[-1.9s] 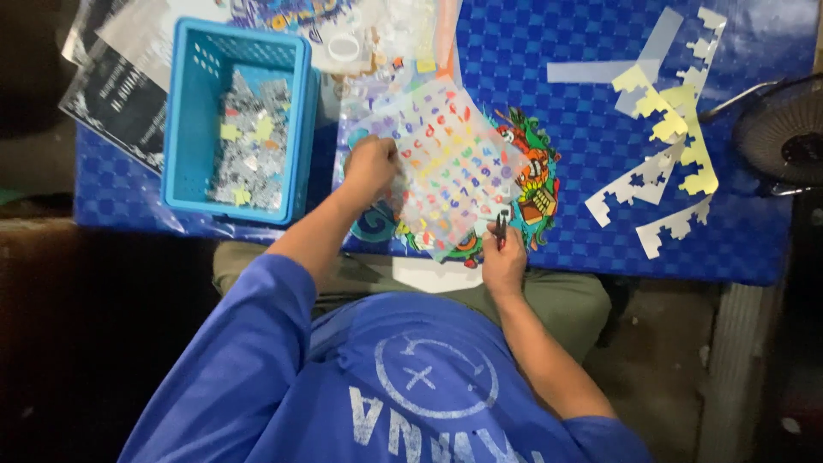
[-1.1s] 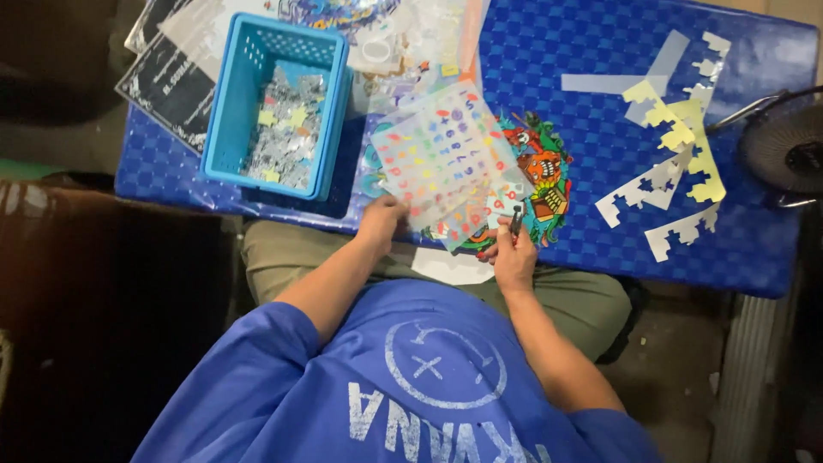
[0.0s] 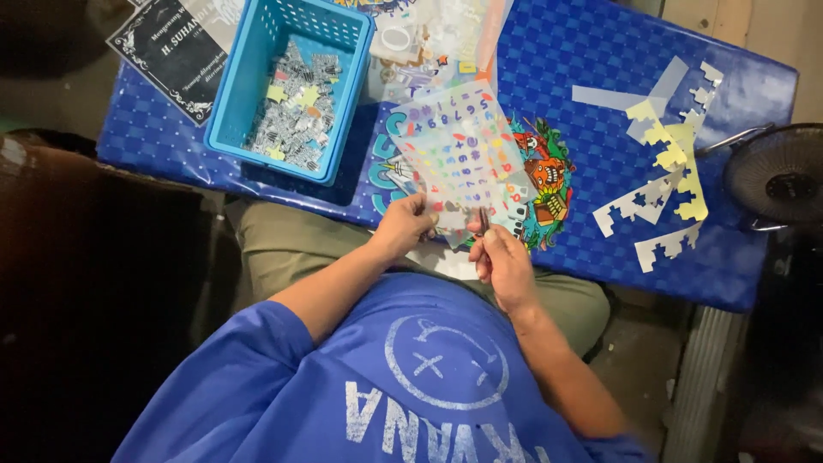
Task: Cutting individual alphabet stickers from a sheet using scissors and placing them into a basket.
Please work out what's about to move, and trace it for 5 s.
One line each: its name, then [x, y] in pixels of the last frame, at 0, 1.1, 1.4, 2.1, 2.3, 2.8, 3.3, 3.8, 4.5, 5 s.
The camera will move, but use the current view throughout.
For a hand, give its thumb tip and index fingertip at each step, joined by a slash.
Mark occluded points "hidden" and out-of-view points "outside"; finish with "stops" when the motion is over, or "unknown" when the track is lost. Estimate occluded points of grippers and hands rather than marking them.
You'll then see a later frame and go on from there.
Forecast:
small black and red scissors: [485, 225] [463, 230] [462, 228] [463, 230] [458, 233] [457, 234] [459, 230] stops
translucent colorful alphabet sticker sheet: [455, 174] [460, 183] [461, 181] [463, 184] [465, 189] [468, 196] stops
left hand: [434, 219]/[436, 214] [432, 215]/[434, 222] [432, 220]/[433, 219] [430, 221]/[434, 217] [433, 223]/[437, 218] [437, 227]/[436, 232] [445, 225]/[444, 232] [446, 222]/[445, 228] [448, 224]/[448, 230] [444, 228]/[442, 233]
right hand: [490, 232]/[469, 230] [463, 236]/[455, 268] [464, 234]/[453, 264] [471, 238]/[454, 246] [465, 240]/[447, 247] [464, 238]/[449, 250] [463, 235]/[451, 251] [463, 236]/[450, 250] [461, 233]/[454, 256] [463, 234]/[456, 258]

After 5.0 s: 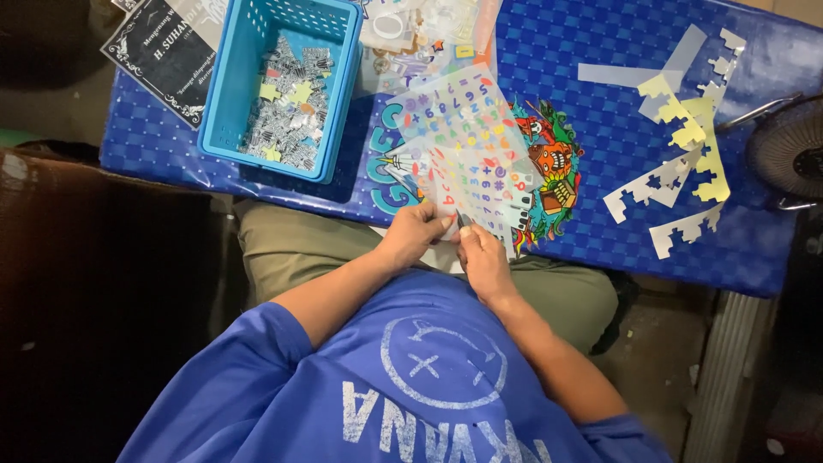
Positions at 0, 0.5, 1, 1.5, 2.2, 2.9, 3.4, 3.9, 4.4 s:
small black and red scissors: [463, 223] [461, 225] [468, 220] [475, 211] [471, 218] [459, 222] [465, 224] stops
left hand: [446, 221]/[444, 227] [444, 221]/[439, 228] [456, 216]/[450, 207] [466, 212]/[468, 212] [450, 194]/[457, 193] [453, 203]/[452, 204] [443, 194]/[439, 200] [444, 200]/[440, 204] [445, 202]/[442, 205]
right hand: [465, 228]/[458, 253] [467, 230]/[454, 243] [474, 224]/[459, 238] [482, 212]/[469, 239] [477, 225]/[456, 235] [467, 224]/[445, 237] stops

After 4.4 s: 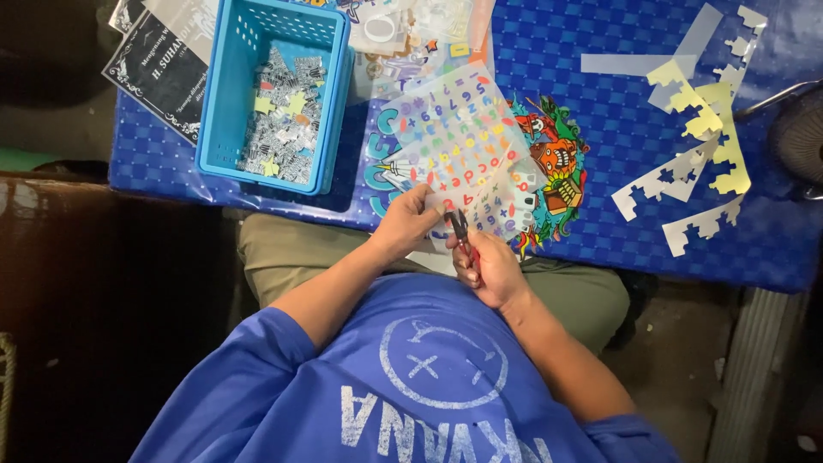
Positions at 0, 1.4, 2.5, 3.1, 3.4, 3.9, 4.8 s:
left hand: [443, 208]/[439, 211] [443, 219]/[443, 222] [439, 220]/[438, 221] [445, 219]/[443, 223] stops

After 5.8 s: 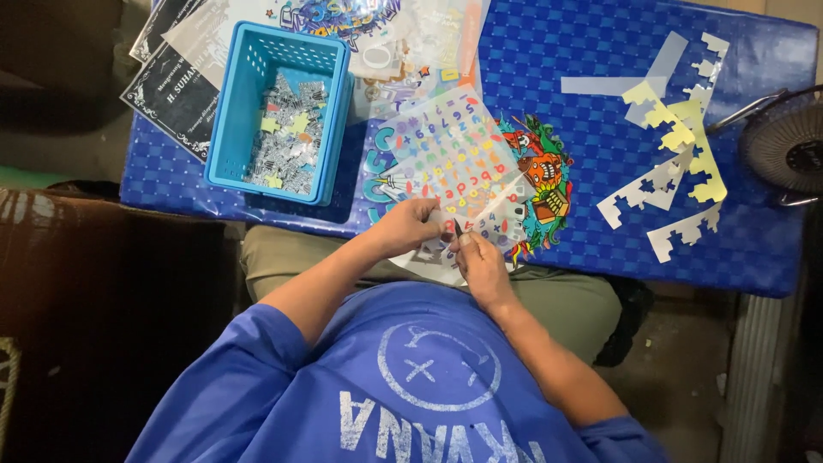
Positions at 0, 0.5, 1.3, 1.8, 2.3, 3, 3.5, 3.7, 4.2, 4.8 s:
translucent colorful alphabet sticker sheet: [476, 224] [477, 221] [477, 222] [478, 222] [476, 219] [477, 220] [476, 219] [477, 219] [469, 216] [465, 211]
left hand: [446, 228]/[441, 230] [447, 228]/[443, 231] [451, 221]/[447, 230] [451, 225]/[447, 232] [444, 225]/[440, 230] [447, 228]/[440, 230] [443, 229]/[440, 231] [441, 231]/[439, 232] [439, 215]/[433, 222] [462, 224]/[459, 226]

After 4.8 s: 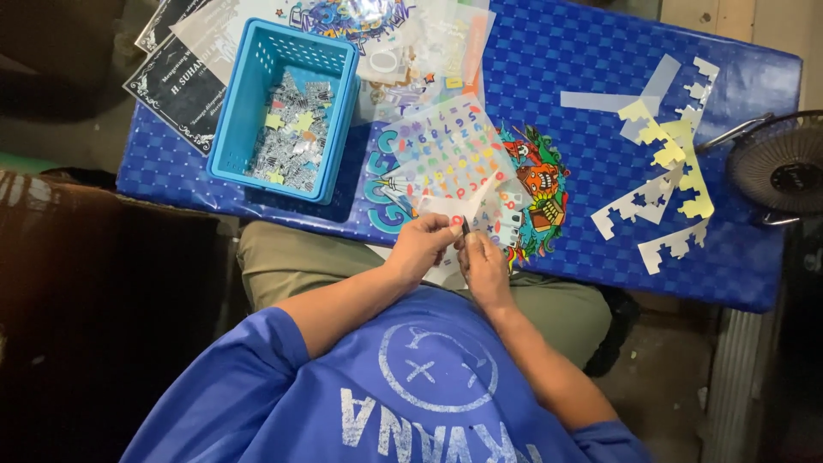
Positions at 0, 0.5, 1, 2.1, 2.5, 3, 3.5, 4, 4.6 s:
left hand: [462, 228]/[459, 230] [454, 225]/[455, 234] [455, 227]/[454, 236] [451, 233]/[446, 238] stops

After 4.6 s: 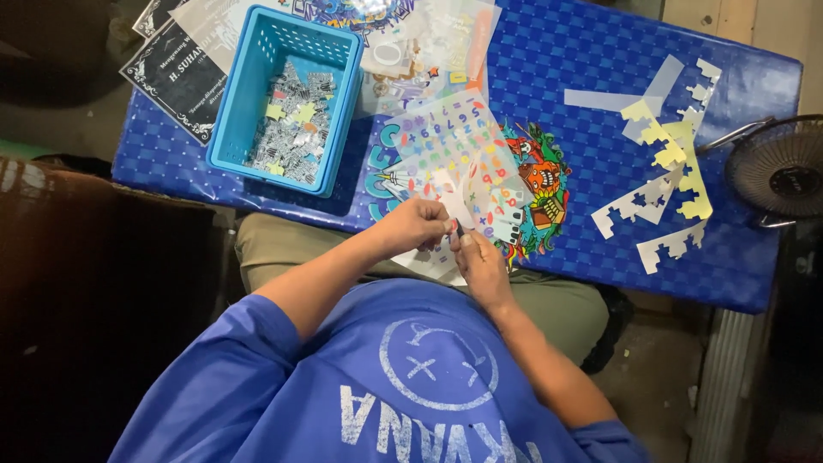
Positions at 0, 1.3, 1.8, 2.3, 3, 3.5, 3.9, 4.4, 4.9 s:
small black and red scissors: [459, 231] [480, 229] [491, 214] [523, 197] [470, 225] stops
translucent colorful alphabet sticker sheet: [462, 213] [461, 217] [464, 217] [484, 196] [481, 192] [480, 194] [481, 189] [479, 188] [475, 185]
left hand: [448, 227]/[448, 235] [445, 234]/[442, 236] [449, 222]/[451, 225] [481, 189]/[481, 192] [458, 200]/[458, 206] [465, 206]/[466, 213] stops
right hand: [467, 236]/[452, 251] [458, 237]/[462, 233] [473, 225]/[470, 232] [501, 189]/[493, 226] [478, 229]/[457, 249] [482, 224]/[462, 243] stops

